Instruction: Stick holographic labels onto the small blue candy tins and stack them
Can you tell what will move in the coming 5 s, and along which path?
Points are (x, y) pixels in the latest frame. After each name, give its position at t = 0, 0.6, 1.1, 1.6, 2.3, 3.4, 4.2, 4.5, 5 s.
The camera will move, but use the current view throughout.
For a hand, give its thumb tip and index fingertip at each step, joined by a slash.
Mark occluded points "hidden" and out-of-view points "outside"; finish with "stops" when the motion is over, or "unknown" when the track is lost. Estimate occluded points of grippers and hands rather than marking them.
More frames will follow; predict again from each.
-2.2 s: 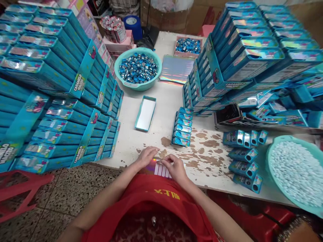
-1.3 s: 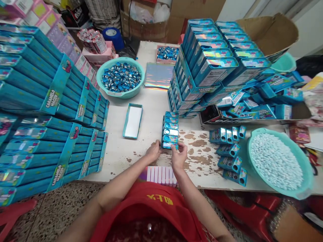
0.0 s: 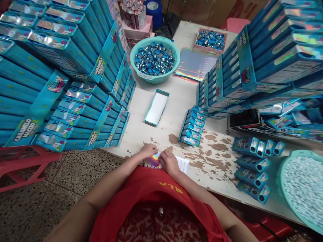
holographic label strip: (156, 157) (186, 135) (195, 131) (195, 133) hidden hidden hidden hidden hidden
holographic label strip: hidden hidden hidden hidden (154, 156) (194, 126) (193, 128) hidden hidden
holographic label strip: hidden hidden hidden hidden hidden hidden (151, 153) (150, 155) (164, 145)
left hand: (156, 152)/(156, 154) (184, 137)/(184, 138) (186, 127)/(187, 127) (162, 145)/(161, 145) (152, 150)/(153, 152) (187, 123)/(188, 121) (150, 151)/(151, 152) (150, 150)/(151, 151) (163, 146)/(164, 146)
right hand: (160, 158)/(159, 160) (189, 137)/(188, 140) (196, 131)/(199, 133) (188, 142)/(189, 139) (157, 156)/(156, 156) (197, 125)/(198, 127) (154, 156)/(151, 151) (153, 157)/(151, 155) (166, 143)/(167, 146)

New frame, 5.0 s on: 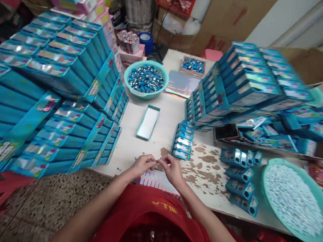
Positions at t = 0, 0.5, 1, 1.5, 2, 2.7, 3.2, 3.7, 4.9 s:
holographic label sheet: (157, 182) (157, 182) (157, 182) (157, 179) (158, 179) (160, 178) (160, 178) (160, 178) (151, 208)
holographic label strip: (157, 161) (187, 133) (187, 134) hidden hidden hidden hidden hidden hidden
holographic label strip: hidden hidden hidden (141, 170) (141, 170) (184, 130) (185, 129) (175, 138) hidden
left hand: (156, 162)/(157, 162) (180, 129)/(183, 128) (171, 138)/(171, 139) (140, 165)/(141, 169) (140, 165)/(140, 169) (179, 128)/(179, 127) (180, 128)/(178, 125) unknown
right hand: (159, 159)/(160, 162) (190, 132)/(189, 134) (197, 136)/(199, 134) (144, 171)/(141, 166) (143, 172)/(142, 174) (188, 130)/(188, 132) (192, 127)/(196, 127) (192, 146)/(187, 145) (167, 222)/(167, 205)

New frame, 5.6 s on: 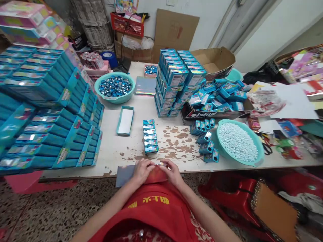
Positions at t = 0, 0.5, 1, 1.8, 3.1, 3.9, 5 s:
holographic label sheet: (142, 175) (151, 172) (144, 172) (150, 171) (150, 171) (155, 165) (156, 164)
left hand: (154, 165)/(156, 167) (152, 165)/(151, 167) (150, 166)/(150, 165) (147, 166)/(145, 171) (140, 165)/(137, 170) (169, 156)/(170, 154) (168, 151)/(168, 155)
right hand: (161, 165)/(161, 161) (164, 161)/(165, 163) (155, 163)/(155, 167) (152, 163)/(152, 163) (155, 159)/(158, 164) (170, 154)/(170, 157) (175, 160)/(173, 161)

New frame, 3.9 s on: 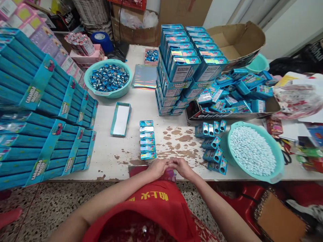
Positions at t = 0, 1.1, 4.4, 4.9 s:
display tray filled with blue tins: (147, 140) (147, 140) outside outside
left hand: (167, 167)/(169, 163) (167, 160)/(166, 164) outside outside
right hand: (168, 165)/(169, 167) (174, 172)/(172, 172) unknown

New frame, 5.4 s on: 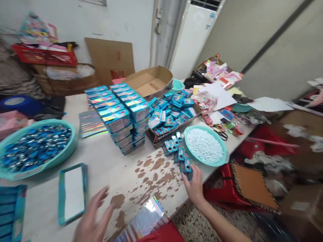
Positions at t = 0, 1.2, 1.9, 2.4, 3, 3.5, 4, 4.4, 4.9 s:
blue display tray with white inside: (73, 194) (73, 194) (91, 186) (99, 199) (120, 179) (122, 183) (123, 190) (121, 185) (121, 185)
blue display tray with barcode: hidden hidden hidden (95, 201) outside outside stops
pair of blue candy tins: (169, 147) (119, 171) (43, 237) (47, 224) (73, 211) (81, 198) (116, 171) (113, 169) (113, 169)
pair of blue candy tins: (185, 166) (164, 178) (159, 181) (159, 181) (159, 181) (159, 181) (159, 181) (161, 180) (158, 179)
right hand: (181, 173)/(186, 165) (159, 180)/(170, 169) (96, 171)/(95, 168) (100, 180)/(106, 179) (123, 162)/(123, 161) (125, 172)/(123, 167) (134, 186)/(132, 185) (170, 178)/(167, 174) (156, 187)/(157, 180)

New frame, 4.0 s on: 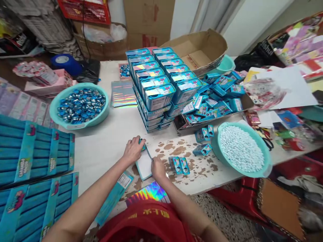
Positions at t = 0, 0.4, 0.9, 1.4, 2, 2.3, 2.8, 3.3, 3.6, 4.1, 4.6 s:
pair of blue candy tins: (179, 166) (181, 165) (177, 163) (167, 159) (141, 156) (139, 153) (139, 153) (139, 153) (141, 153) stops
small blue candy tin: (202, 150) (202, 150) (202, 150) (202, 150) (202, 150) (202, 150) (202, 150) (203, 149) (183, 160) (146, 169) (144, 161)
left hand: (137, 148)/(144, 140) (181, 163)/(177, 151) (179, 159)/(176, 152) (169, 166)/(166, 146) (144, 161)/(146, 149) (143, 158)/(145, 147) (142, 158)/(145, 147) (142, 158)/(146, 147) (151, 162)/(150, 147) (144, 176)/(145, 165) (141, 169)/(149, 157)
right hand: (153, 161)/(151, 159) (192, 167)/(187, 161) (174, 170)/(175, 163) (168, 175)/(167, 169) (156, 168)/(151, 160) (154, 168)/(149, 159) (194, 153)/(211, 151) (195, 149)/(205, 147) (175, 161)/(187, 154) (154, 174)/(153, 163) (154, 168)/(149, 160)

